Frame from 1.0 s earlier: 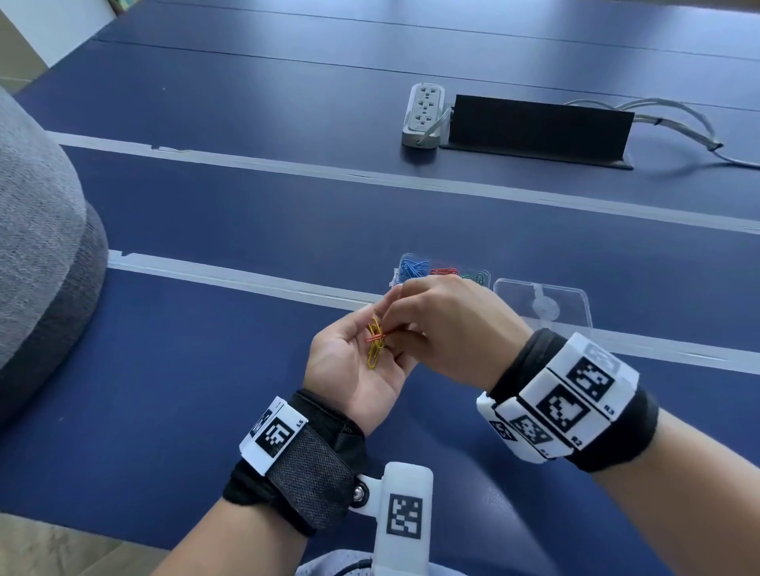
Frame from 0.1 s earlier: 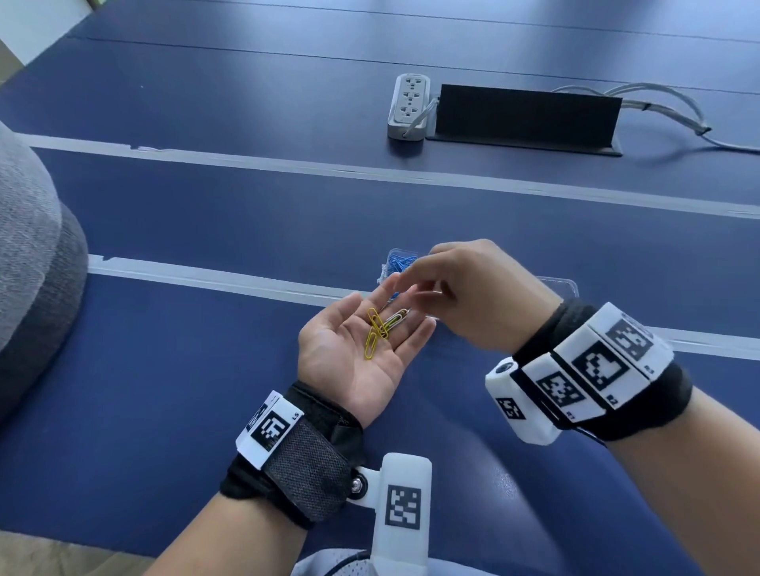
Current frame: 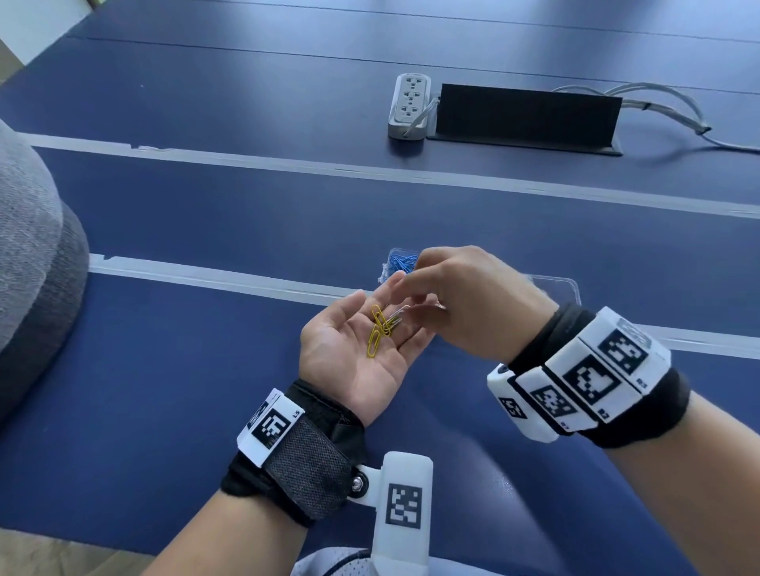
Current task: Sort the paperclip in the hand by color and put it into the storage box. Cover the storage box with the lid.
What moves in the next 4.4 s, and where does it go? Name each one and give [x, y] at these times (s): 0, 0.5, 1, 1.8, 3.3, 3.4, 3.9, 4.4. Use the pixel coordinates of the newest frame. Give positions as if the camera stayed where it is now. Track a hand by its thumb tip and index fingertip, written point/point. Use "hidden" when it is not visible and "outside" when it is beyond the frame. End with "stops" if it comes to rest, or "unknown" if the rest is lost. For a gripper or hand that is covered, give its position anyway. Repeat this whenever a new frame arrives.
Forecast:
yellow paperclips: [378, 330] [379, 335] [374, 344] [367, 330] [383, 359] [398, 319] [457, 299] [458, 303]
white paperclip: [395, 317] [397, 319] [405, 291] hidden hidden hidden hidden hidden
left hand: [370, 294]/[410, 272] [385, 304]/[415, 286] [403, 305]/[409, 286] [364, 298]/[400, 283] [348, 279]/[415, 283] [349, 273]/[413, 277] [340, 287]/[375, 279] [322, 264]/[347, 258]
right hand: [403, 309]/[381, 307] [407, 306]/[384, 316] [423, 279]/[397, 286] [439, 269]/[424, 275] [395, 359]/[389, 356] [412, 324]/[412, 323] [459, 291]/[451, 288] [504, 272]/[479, 272]

